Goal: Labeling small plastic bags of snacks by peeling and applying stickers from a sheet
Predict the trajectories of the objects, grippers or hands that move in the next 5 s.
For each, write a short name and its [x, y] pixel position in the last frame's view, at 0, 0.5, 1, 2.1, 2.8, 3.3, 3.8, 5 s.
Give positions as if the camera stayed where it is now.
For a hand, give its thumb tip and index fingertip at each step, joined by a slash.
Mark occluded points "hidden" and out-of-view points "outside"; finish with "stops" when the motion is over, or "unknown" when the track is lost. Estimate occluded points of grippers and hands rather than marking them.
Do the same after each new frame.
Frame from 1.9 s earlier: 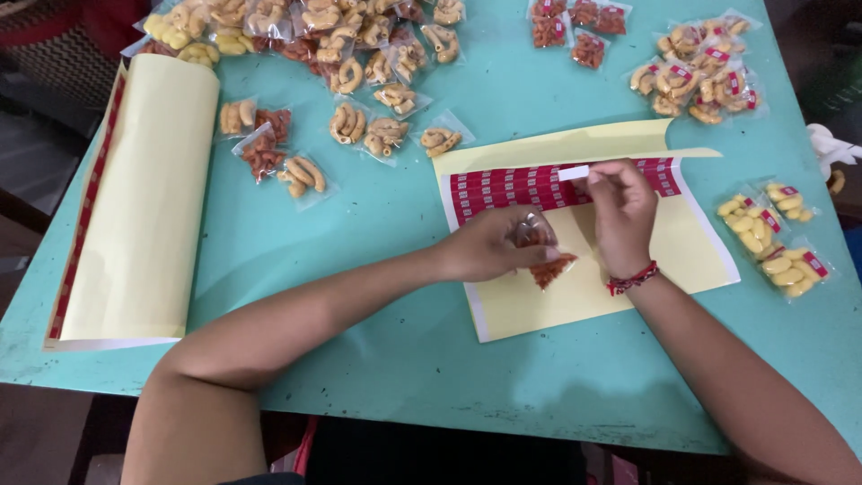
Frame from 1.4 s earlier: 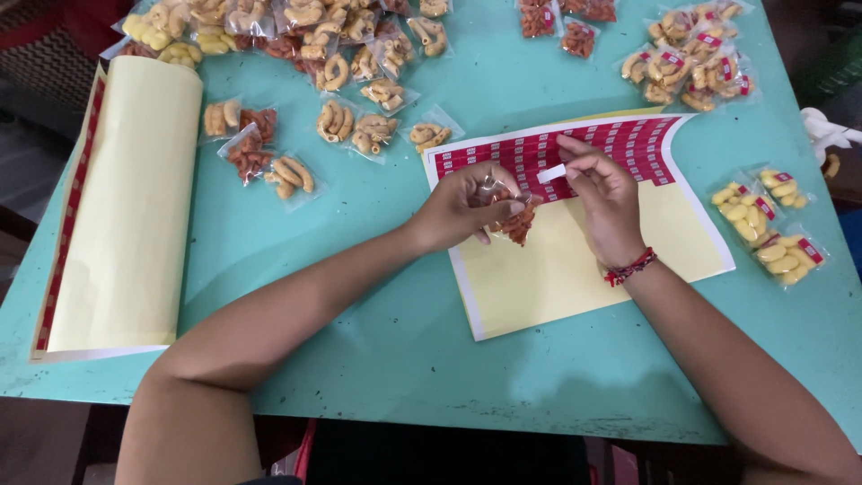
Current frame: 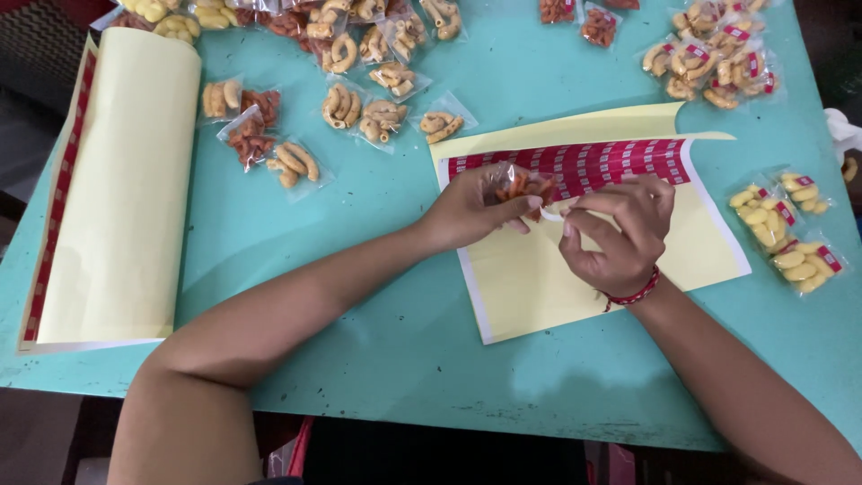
small bag of red snacks: [523, 187] [517, 193] [530, 205] [528, 210] [530, 210] [529, 210] [529, 210] [524, 219]
small red sticker: [552, 214] [552, 217] [548, 212] [530, 216] [529, 216] [527, 216] [527, 214] hidden
left hand: [541, 202]/[548, 185] [526, 174]/[530, 186] [524, 175]/[534, 182] [524, 181]/[538, 199] [526, 184]/[538, 201] [525, 187]/[539, 198] [528, 191]/[538, 198] [532, 255]/[536, 199]
right hand: [569, 217]/[567, 223] [572, 224]/[568, 222] [562, 210]/[570, 225] [545, 219]/[546, 231] [543, 222]/[537, 230] [537, 224]/[535, 229] [540, 222]/[538, 229] [528, 229]/[535, 213]

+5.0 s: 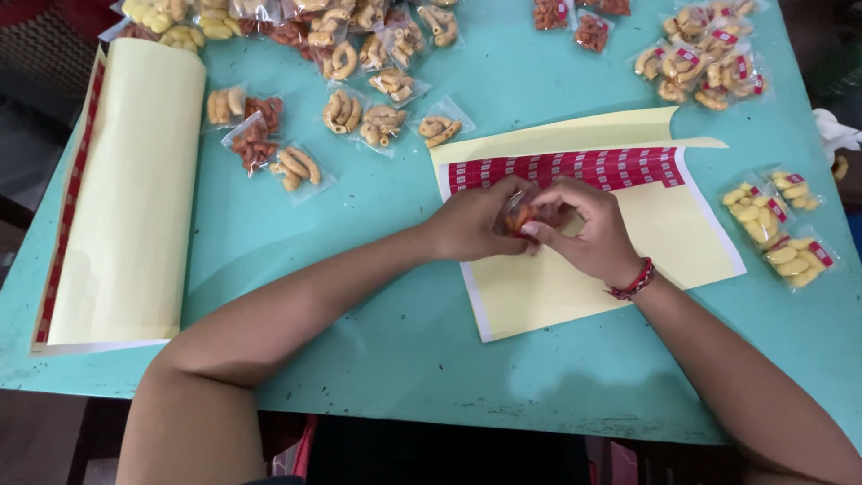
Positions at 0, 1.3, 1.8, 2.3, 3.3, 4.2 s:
small bag of red snacks: [523, 216] [554, 199] [556, 206] [552, 205] [545, 208] [552, 211]
left hand: [530, 251]/[534, 197] [525, 208]/[536, 188] [535, 215]/[537, 194] [527, 211]/[537, 189] [539, 215]/[540, 195] [533, 217]/[540, 197]
right hand: [527, 226]/[533, 210] [546, 208]/[554, 188] [543, 208]/[547, 195] [543, 206]/[546, 194] [545, 209]/[545, 195] [555, 212]/[557, 197]

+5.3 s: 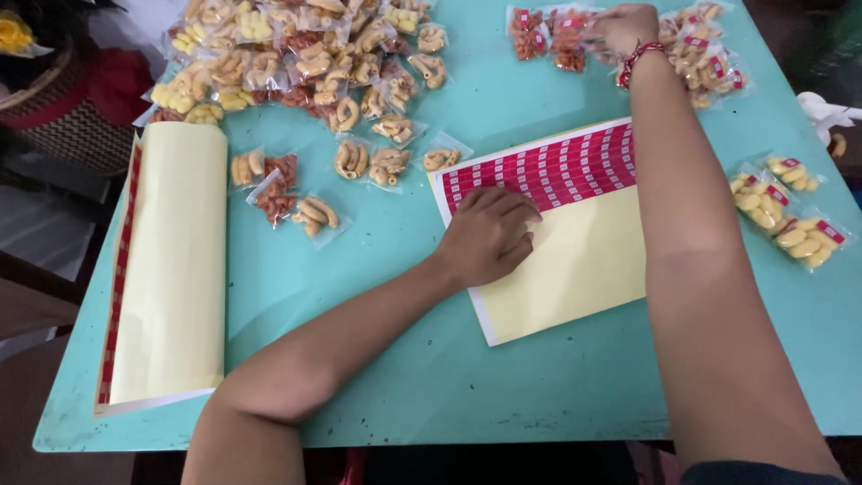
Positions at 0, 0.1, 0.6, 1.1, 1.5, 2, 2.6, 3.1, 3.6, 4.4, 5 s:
small bag of tan curly snacks: [388, 166] [388, 166] [388, 166] [388, 166] [388, 166] [388, 166] [388, 166] hidden hidden [455, 107] [552, 232]
yellow sheet of red stickers: [576, 222] [576, 222] [600, 239] [602, 219] [599, 219] [599, 219] [594, 218] [585, 236] stops
small red sticker: hidden hidden hidden [656, 178] [656, 178] [664, 175] [687, 169] [608, 169] [571, 203] [587, 204] [619, 181]
left hand: [526, 236]/[536, 222] [526, 234]/[536, 217] [522, 220]/[529, 185] [514, 278]/[527, 196] [515, 279]/[527, 197] [515, 277]/[527, 198] [514, 277]/[527, 198] [541, 220]/[535, 186] [400, 143]/[369, 132] [443, 125]/[439, 103] [524, 203]/[532, 169]
right hand: [586, 31]/[587, 26] [595, 29]/[597, 29] [665, 160]/[664, 182] [669, 188]/[667, 176] [664, 189]/[667, 174] [674, 181]/[668, 172] [695, 161]/[692, 162] [625, 161]/[616, 161] [588, 194]/[578, 191] [594, 188]/[586, 188] [631, 163]/[621, 172]

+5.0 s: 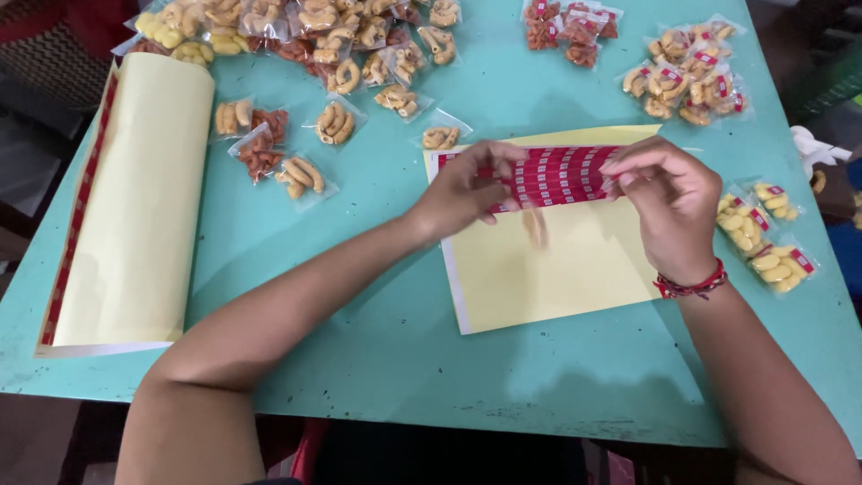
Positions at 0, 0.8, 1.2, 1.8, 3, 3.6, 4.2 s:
small bag of tan curly snacks: [535, 226] [538, 204] [539, 192] [554, 221] stops
small red sticker: [607, 182] [626, 176] [619, 179] [586, 206] [559, 220] stops
left hand: [511, 193]/[524, 159] [533, 237]/[525, 239] [517, 190]/[530, 197] [548, 223]/[545, 218] [541, 253]/[557, 203] stops
right hand: [622, 165]/[610, 172] [639, 157]/[629, 162] [634, 160]/[624, 166] [608, 191]/[592, 195] [574, 234]/[562, 228] [570, 231]/[562, 231] [569, 225]/[566, 235]

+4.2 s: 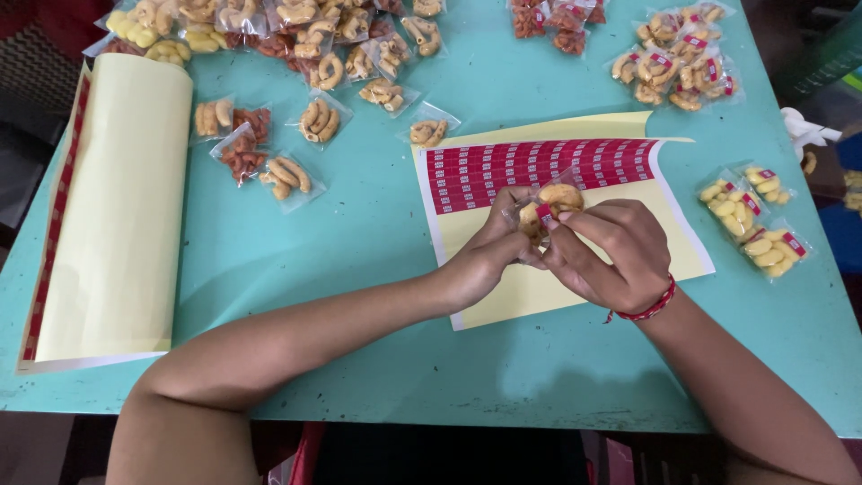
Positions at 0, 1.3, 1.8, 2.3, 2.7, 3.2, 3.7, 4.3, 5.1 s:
small bag of tan curly snacks: [550, 209] [547, 217] [554, 192] [527, 200] [527, 200] [527, 205] [521, 207] [520, 209] [597, 153]
small red sticker: [545, 214] hidden [567, 187] [539, 198] [532, 199] [532, 203] hidden hidden [608, 142]
left hand: [532, 251]/[545, 198] [537, 205]/[542, 217] [545, 214]/[529, 199] [529, 212]/[522, 200] [532, 206]/[530, 192] [526, 208]/[527, 204] [524, 210]/[518, 213] [526, 213]/[521, 213] [513, 218]/[531, 186]
right hand: [559, 220]/[557, 230] [523, 234]/[534, 198] [554, 196]/[576, 178] [551, 196]/[554, 193] [546, 195]/[548, 201] [541, 195]/[544, 203] [541, 197]/[538, 207] [535, 200]/[535, 210] [612, 133]/[612, 144]

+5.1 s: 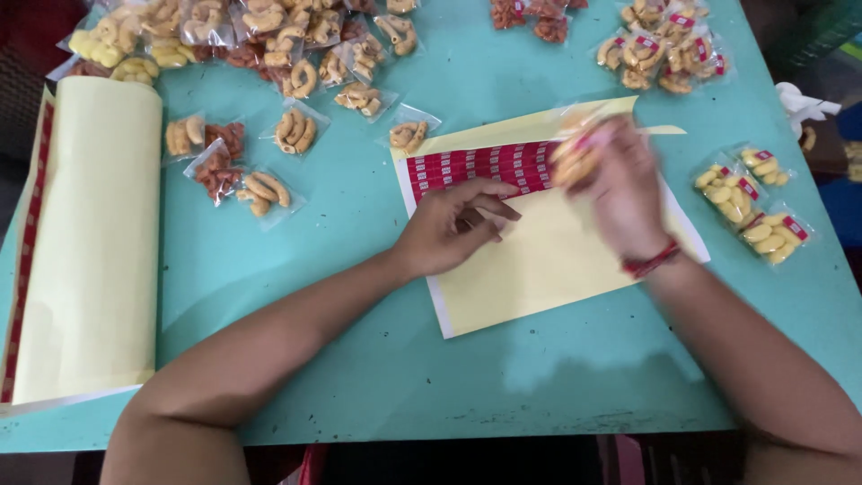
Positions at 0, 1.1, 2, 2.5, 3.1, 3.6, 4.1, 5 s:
small bag of tan curly snacks: [579, 152] [657, 41] stops
yellow sheet of red stickers: [550, 229] [541, 218] [545, 213] stops
small red sticker: [590, 140] [663, 29] stops
left hand: [497, 224]/[513, 190] [441, 256]/[441, 185] [429, 272]/[452, 160] stops
right hand: [595, 130]/[595, 142] [476, 198]/[469, 193] [427, 221]/[435, 218] [425, 221]/[434, 217] [421, 230]/[434, 220] [424, 221]/[433, 215] [420, 224]/[422, 213] [424, 212]/[427, 210]

